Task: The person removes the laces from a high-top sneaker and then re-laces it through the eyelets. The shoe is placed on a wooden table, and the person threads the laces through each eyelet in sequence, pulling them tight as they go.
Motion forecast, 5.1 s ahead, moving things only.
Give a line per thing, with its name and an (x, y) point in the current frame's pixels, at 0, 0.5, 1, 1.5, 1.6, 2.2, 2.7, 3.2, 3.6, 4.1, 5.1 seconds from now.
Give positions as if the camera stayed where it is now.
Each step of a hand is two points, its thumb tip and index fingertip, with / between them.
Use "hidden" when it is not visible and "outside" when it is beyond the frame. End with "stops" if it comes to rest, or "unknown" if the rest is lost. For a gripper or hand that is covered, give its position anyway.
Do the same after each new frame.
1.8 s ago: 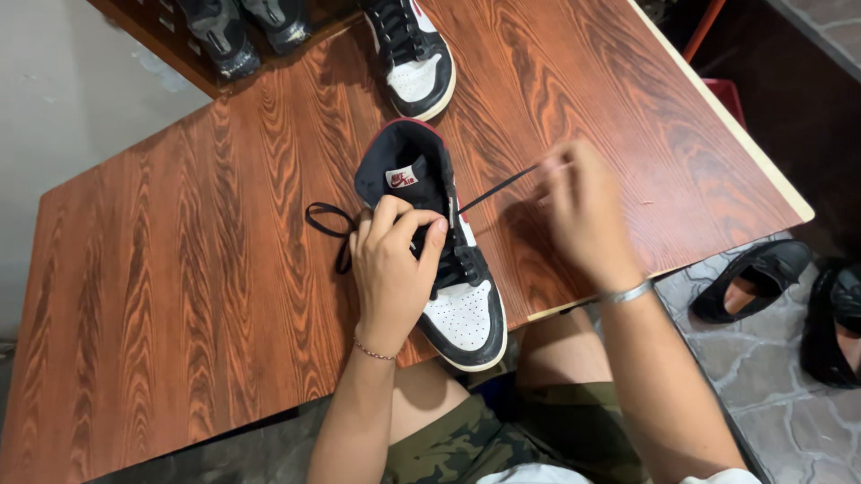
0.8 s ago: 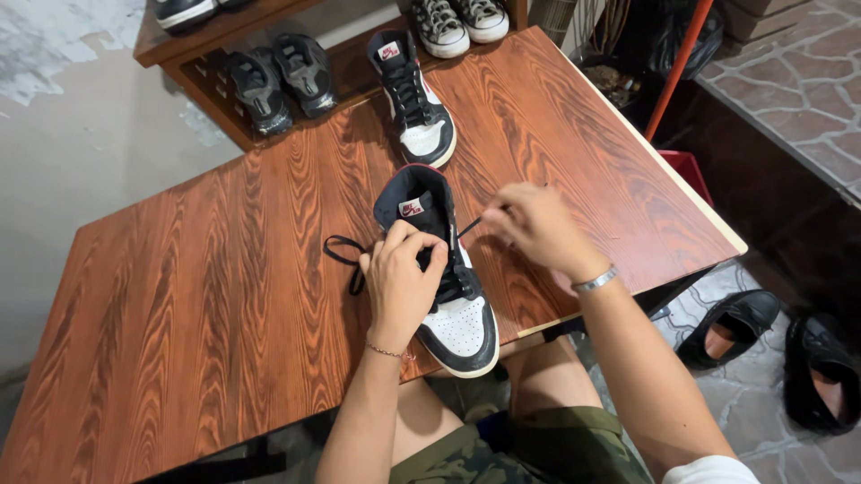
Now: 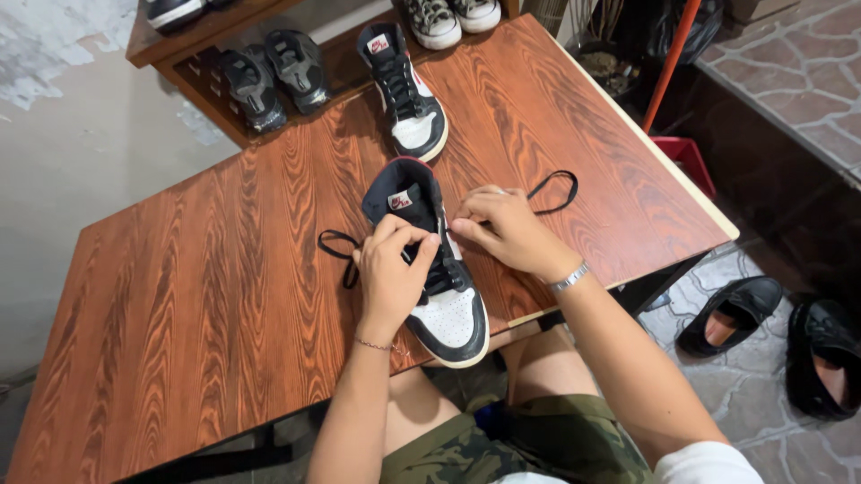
black, white and red high-top sneaker: (435, 269) (433, 262) (419, 265) (414, 260) (415, 258) (423, 256) stops
black shoelace: (440, 262) (437, 260) (424, 257) (422, 254) (421, 254) (426, 253) (425, 250) (424, 251) (434, 259) (430, 256) (428, 253)
left hand: (436, 240)/(429, 245) (422, 253)/(411, 260) (375, 235)/(361, 217) (399, 200)/(382, 191) (398, 200)/(381, 190) (400, 198)/(388, 194) (421, 368)/(435, 356) outside (383, 228)/(382, 199) (414, 202)/(398, 199) (416, 179)/(402, 189)
right hand: (457, 223)/(461, 220) (460, 214)/(466, 221) (470, 204)/(471, 214) (462, 199)/(466, 208) (455, 206)/(463, 214) (439, 220)/(452, 222) (447, 219)/(458, 221) (446, 223)/(458, 222) (451, 229)/(463, 228) (453, 231)/(449, 198) (457, 223)/(463, 222)

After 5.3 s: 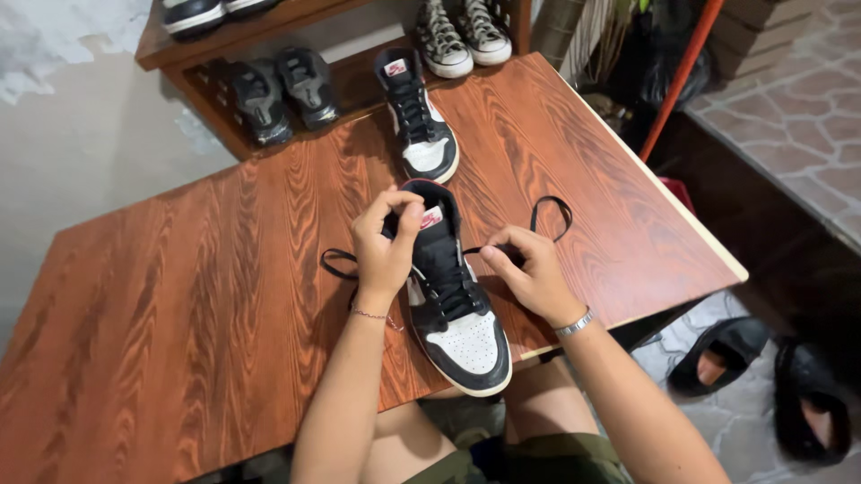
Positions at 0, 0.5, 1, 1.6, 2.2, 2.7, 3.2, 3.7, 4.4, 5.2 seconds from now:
black, white and red high-top sneaker: (447, 288) (417, 280) stops
black shoelace: (448, 284) (449, 274) (428, 284) (404, 300) (428, 285) (431, 279) (442, 276) (443, 293) (426, 277) (418, 285)
left hand: (418, 201)/(419, 201) (385, 236)/(387, 232) (447, 348)/(447, 327) (408, 443)/(408, 430) (359, 435)/(358, 429) (429, 434)/(425, 424) (422, 438)/(413, 433) (388, 416)/(384, 412) (369, 217)/(356, 211) (352, 232)/(346, 240)
right hand: (487, 250)/(492, 252) (494, 254)/(496, 259) (471, 404)/(466, 402) (434, 424)/(424, 404) (510, 297)/(514, 296) (482, 353)/(480, 335) (482, 403)/(478, 388) (544, 313)/(537, 302) (392, 225)/(391, 207) (406, 237)/(409, 234)

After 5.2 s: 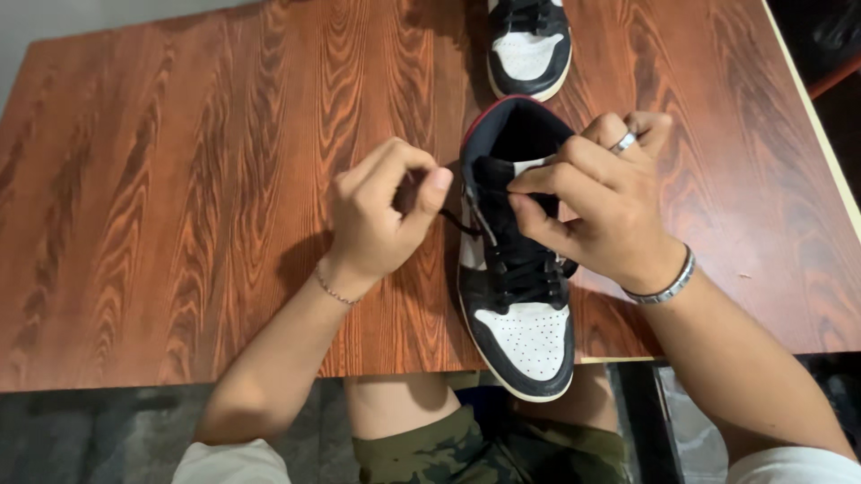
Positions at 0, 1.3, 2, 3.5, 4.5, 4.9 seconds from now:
black, white and red high-top sneaker: (517, 255) (505, 243) (512, 247) (508, 255) (504, 252) (494, 249)
black shoelace: (517, 262) (505, 265) (504, 267) (420, 209) (410, 213) (414, 205)
left hand: (448, 169)/(432, 175) (455, 202)/(433, 183) (458, 212)/(432, 184) (332, 169)/(317, 138) (361, 164)/(351, 174) (337, 151)/(328, 165)
right hand: (516, 192)/(525, 192) (480, 207)/(486, 202) (472, 201)/(483, 198) (482, 206)/(491, 204) (483, 206)/(495, 201) (483, 209)/(487, 198)

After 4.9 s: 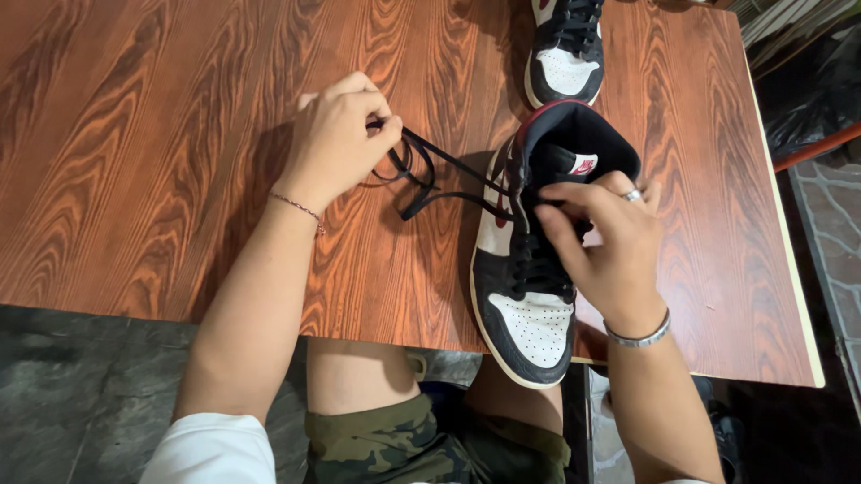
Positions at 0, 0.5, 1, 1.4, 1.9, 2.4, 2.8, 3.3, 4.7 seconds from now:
black, white and red high-top sneaker: (538, 247) (555, 253) (560, 264) (550, 262) (559, 272) (563, 271) (580, 271) (588, 267) (595, 270)
black shoelace: (474, 188) (560, 247) (570, 263) (732, 335) (732, 335) (732, 335) (732, 335) (732, 335) (611, 272)
left hand: (398, 120)/(383, 132) (508, 204)/(493, 182) (493, 194)/(488, 198) (576, 153)/(577, 137) (634, 223)/(624, 205) (616, 200)/(585, 189) (631, 184)/(600, 184) (621, 179)/(596, 179) (556, 249)/(541, 236)
right hand: (542, 207)/(549, 199) (687, 179)/(674, 175) (632, 187)/(629, 179) (624, 196)/(620, 190) (628, 197)/(620, 191) (631, 194)/(618, 193) (643, 196)/(628, 196) (632, 198)/(616, 199) (666, 197)/(658, 189)

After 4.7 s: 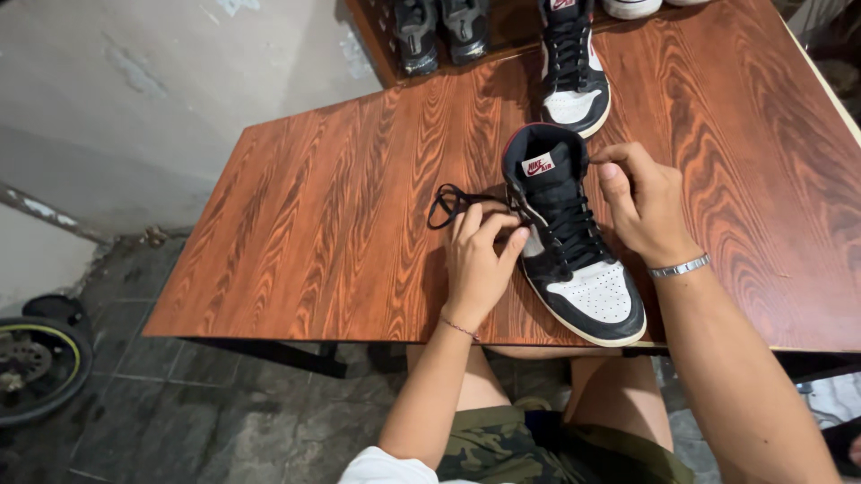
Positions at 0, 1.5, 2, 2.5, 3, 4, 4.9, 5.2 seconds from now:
black, white and red high-top sneaker: (570, 239) (539, 221) (520, 226) (517, 223) (517, 223) (541, 230) stops
black shoelace: (554, 231) (539, 203) (526, 204) (508, 198) (516, 200) (546, 228) stops
left hand: (527, 231)/(515, 224) (609, 355)/(615, 317) (527, 349)/(535, 332) (648, 149)/(655, 151) (433, 181)/(439, 194) (544, 202)/(542, 192) (560, 184)/(556, 179) (563, 185)/(558, 181)
right hand: (604, 161)/(601, 157) (649, 118)/(635, 137) (664, 126)/(649, 144) (724, 160)/(694, 191) (722, 133)/(700, 160) (586, 201)/(575, 202) (592, 175)/(593, 185) (585, 183)/(582, 183)

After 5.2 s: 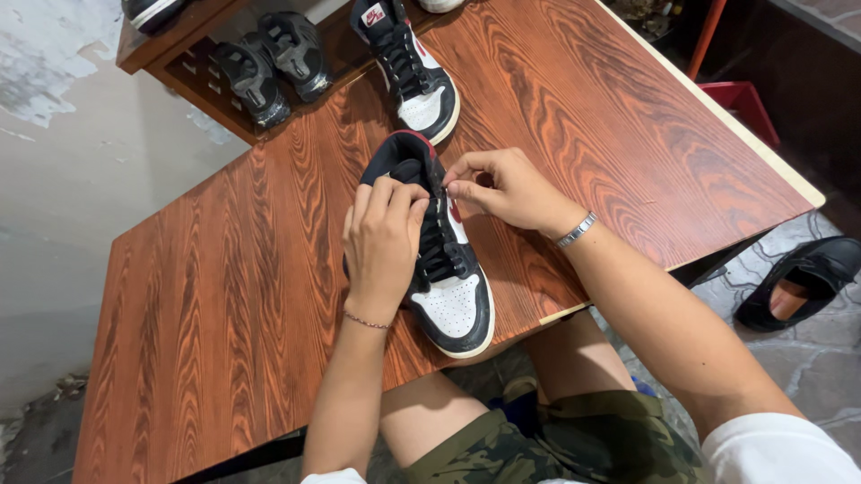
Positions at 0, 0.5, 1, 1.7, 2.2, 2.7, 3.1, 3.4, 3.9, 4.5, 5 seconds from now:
black, white and red high-top sneaker: (433, 246) (434, 247) (433, 248) (435, 247) (434, 235) (414, 238) (400, 238) stops
black shoelace: (433, 242) (433, 241) (436, 243) (440, 240) (444, 233) (437, 240) (434, 210) (447, 185) (391, 224) stops
left hand: (427, 201)/(421, 198) (426, 200)/(422, 196) (430, 200)/(425, 196) (433, 204)/(426, 201) (431, 199)/(424, 193) (408, 199)/(396, 188) (384, 203)/(372, 189) (381, 204)/(374, 192) (390, 202)/(385, 192) stops
right hand: (451, 188)/(450, 188) (454, 203)/(451, 188) (451, 200)/(448, 192) (452, 200)/(450, 192) (452, 196)/(449, 185) (430, 196)/(432, 194) (462, 175)/(466, 173) (592, 110)/(603, 105) (412, 298)/(402, 286) (397, 309)/(390, 295) (424, 270)/(417, 252)

